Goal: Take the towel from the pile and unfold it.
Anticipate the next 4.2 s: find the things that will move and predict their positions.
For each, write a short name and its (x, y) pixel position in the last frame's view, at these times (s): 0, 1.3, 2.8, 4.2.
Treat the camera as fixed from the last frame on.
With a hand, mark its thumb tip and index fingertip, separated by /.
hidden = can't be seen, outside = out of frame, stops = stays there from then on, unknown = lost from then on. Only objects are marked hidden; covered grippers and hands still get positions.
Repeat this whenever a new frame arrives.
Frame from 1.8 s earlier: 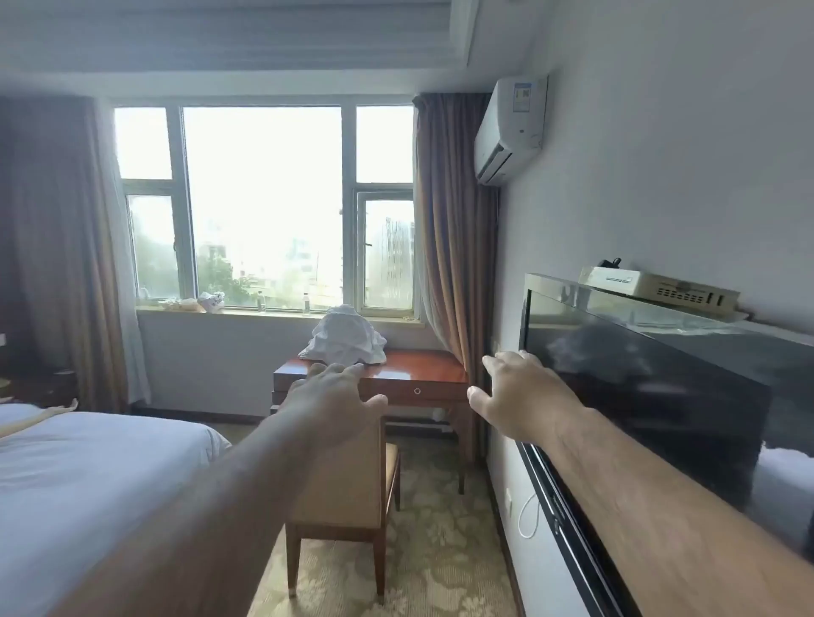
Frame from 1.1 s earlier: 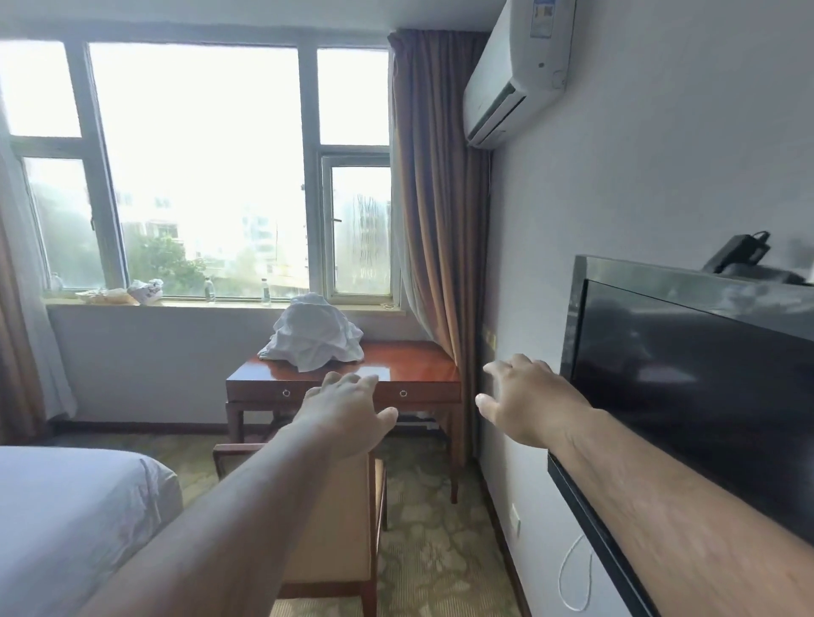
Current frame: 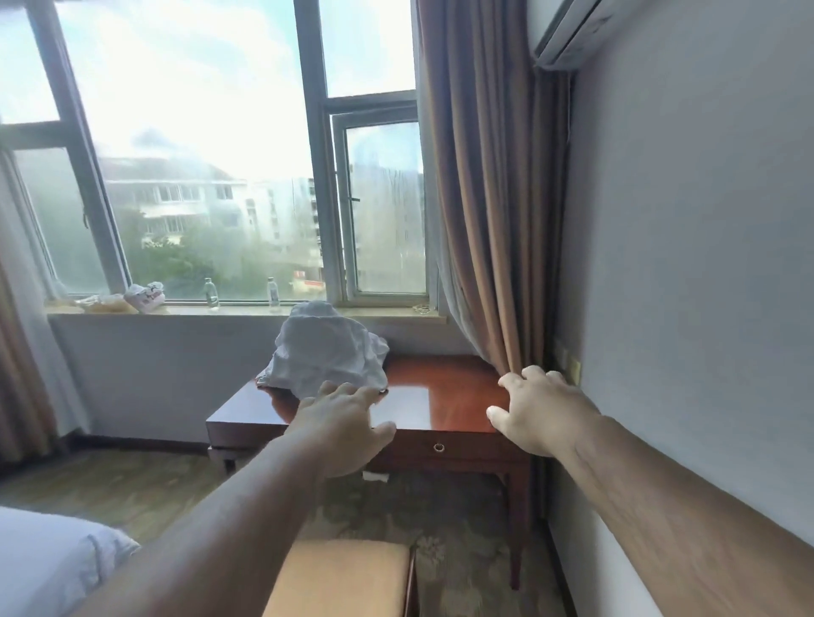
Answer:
left hand: (392, 418)/(379, 380) (408, 302)/(400, 291) (333, 337)/(321, 314) (309, 316)/(283, 323)
right hand: (490, 401)/(503, 377) (445, 299)/(449, 299) (342, 329)/(346, 316) (330, 319)/(336, 319)

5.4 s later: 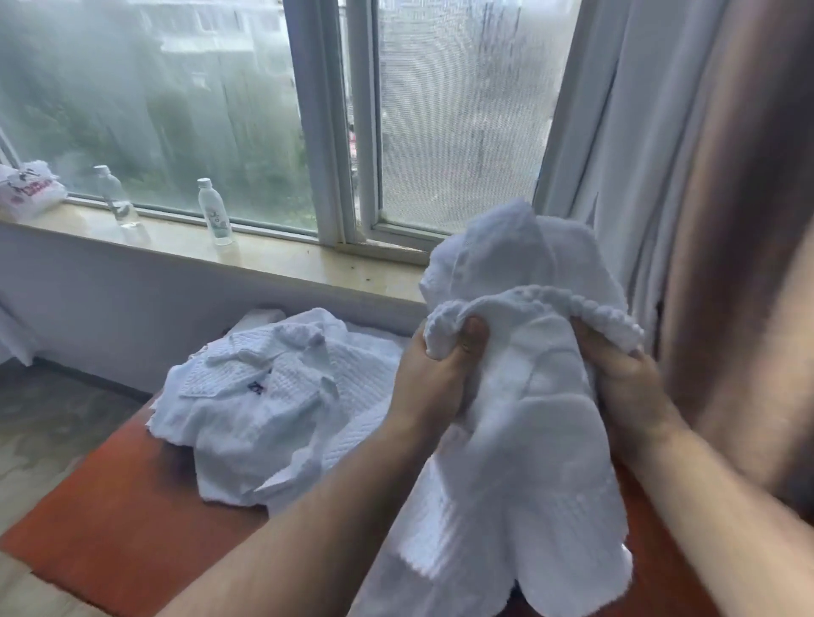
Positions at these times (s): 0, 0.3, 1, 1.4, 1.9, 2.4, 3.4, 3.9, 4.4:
bundle of white towels with embossed mat: (528, 394) (555, 434) (528, 466) (544, 456) (530, 457) (554, 425) stops
bundle of white towels with dark logo: (267, 401) (267, 401) (267, 401) (267, 401) (267, 401) (267, 401) (286, 394) (328, 381) (505, 386)
left hand: (483, 313)/(478, 321) (526, 363)/(524, 365) (508, 403)/(504, 397) (522, 399)/(524, 386) (477, 395)/(460, 370) (301, 390)/(284, 367) (289, 381)/(270, 361) (304, 358)/(300, 350) (491, 361)/(455, 316)
right hand: (564, 320)/(545, 317) (594, 387)/(597, 380) (544, 407)/(566, 412) (548, 418)/(594, 402) (550, 401)/(576, 386) (373, 370)/(391, 366) (315, 372)/(323, 372) (344, 348)/(343, 340) (567, 341)/(524, 329)

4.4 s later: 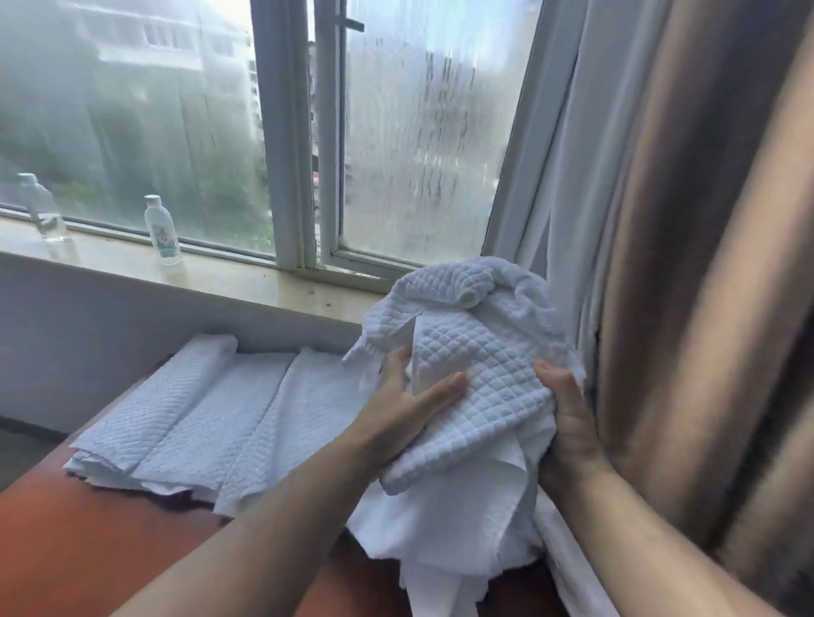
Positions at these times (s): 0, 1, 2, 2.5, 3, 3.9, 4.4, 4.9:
bundle of white towels with dark logo: (471, 407) (484, 449) (505, 456) (505, 456) (497, 447) (479, 436) (495, 444) (484, 417)
left hand: (466, 382)/(426, 341) (492, 447)/(462, 374) (353, 446)/(345, 438) (275, 448)/(270, 420) (324, 461)/(316, 427) (412, 454)/(407, 423) (464, 533)/(464, 436) (449, 478)/(452, 421)
right hand: (529, 363)/(489, 353) (519, 393)/(547, 391) (431, 416)/(424, 388) (347, 453)/(333, 442) (380, 458)/(390, 471) (479, 442)/(472, 442) (502, 433)/(543, 414) (484, 421)/(519, 415)

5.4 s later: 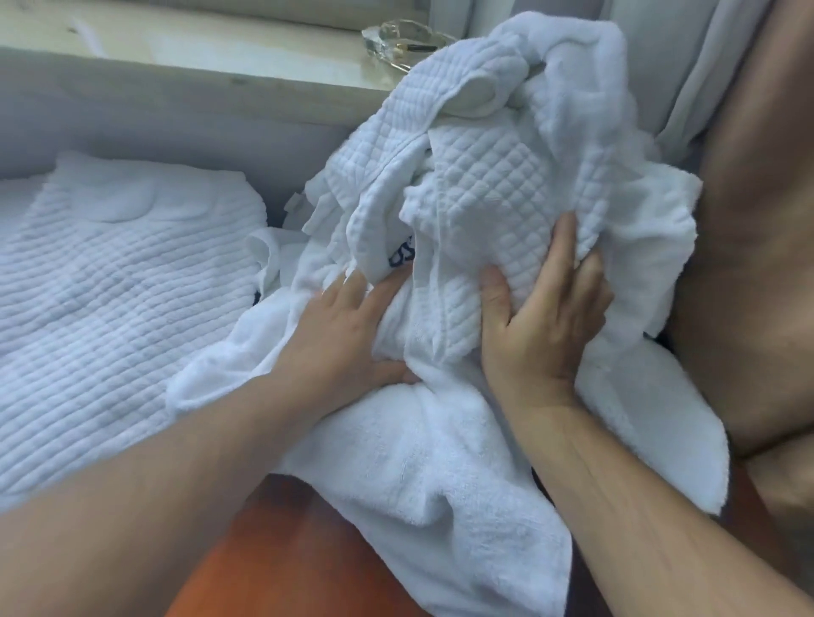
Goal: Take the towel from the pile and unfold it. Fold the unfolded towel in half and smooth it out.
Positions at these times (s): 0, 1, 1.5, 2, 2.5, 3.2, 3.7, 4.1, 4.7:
bundle of white towels with dark logo: (483, 267) outside stops
white waffle-textured towel: hidden outside (272, 607) (278, 603) outside outside outside outside outside
left hand: (427, 372)/(409, 261) outside/(57, 577) outside/(304, 588) outside/(246, 551) outside/(167, 609) outside outside outside outside
right hand: (486, 261)/(567, 220) outside (290, 553)/(356, 461) (338, 475)/(328, 491) outside/(284, 593) outside/(121, 603) outside outside outside

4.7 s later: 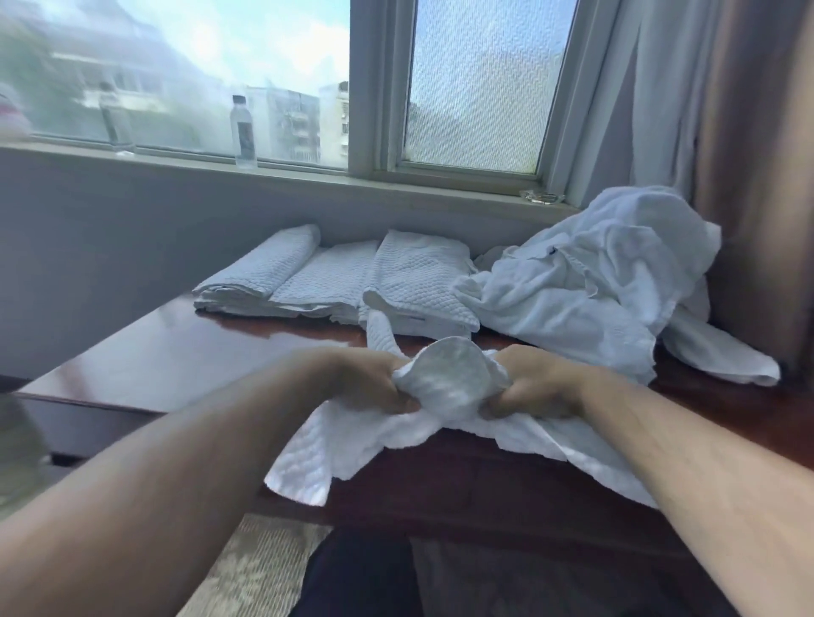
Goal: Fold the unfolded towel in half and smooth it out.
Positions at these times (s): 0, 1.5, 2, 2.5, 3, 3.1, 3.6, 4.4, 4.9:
white waffle-textured towel: (448, 394) (442, 333) (452, 348) (463, 378) (445, 388) (440, 387) (449, 365) (442, 415) (446, 425)
left hand: (416, 407)/(415, 406) (387, 367)/(384, 364) (408, 317)/(416, 317) (443, 371)/(444, 359) (428, 359)/(408, 371) (413, 356)/(392, 365) (456, 372)/(426, 393) (482, 400)/(475, 370) (497, 388)/(463, 371)
right hand: (486, 414)/(486, 404) (513, 360)/(496, 335) (489, 317)/(486, 325) (493, 335)/(505, 361) (495, 380)/(495, 385) (496, 390)/(495, 387) (515, 348)/(533, 381) (509, 366)/(521, 331) (516, 393)/(554, 413)

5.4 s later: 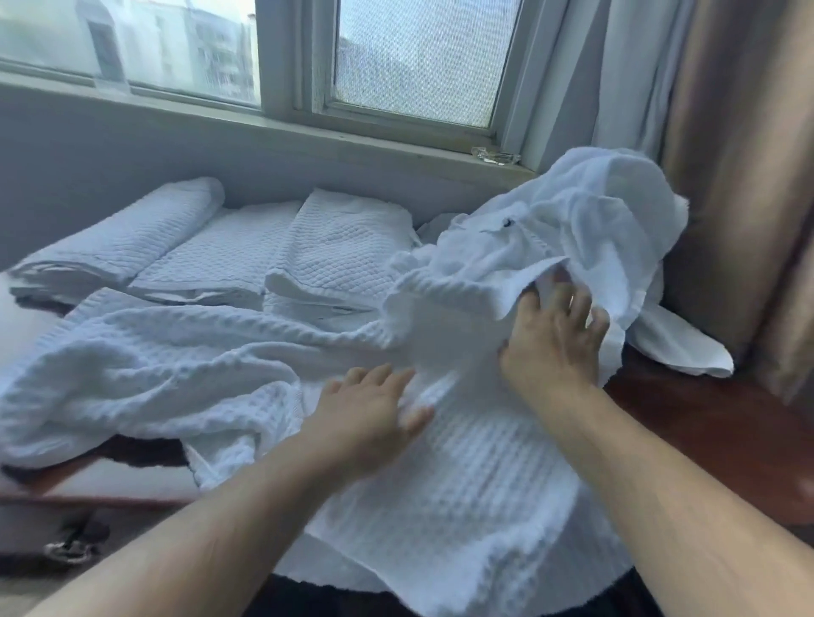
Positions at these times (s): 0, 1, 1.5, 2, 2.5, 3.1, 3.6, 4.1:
white waffle-textured towel: (407, 439) (346, 402) (293, 406) (216, 430) (280, 454) (291, 455) (297, 453) (309, 448)
left hand: (429, 405)/(411, 364) (88, 409)/(24, 419) (126, 329)/(153, 329) outside (187, 382)/(174, 372) (225, 402)/(207, 355) (92, 375)/(93, 342) (207, 386)/(204, 343)
right hand: (519, 343)/(531, 293) (176, 427)/(196, 386) (248, 305)/(235, 335) (197, 382)/(218, 403) (296, 375)/(301, 341) (325, 376)/(328, 381) (316, 382)/(322, 351) (308, 388)/(316, 360)

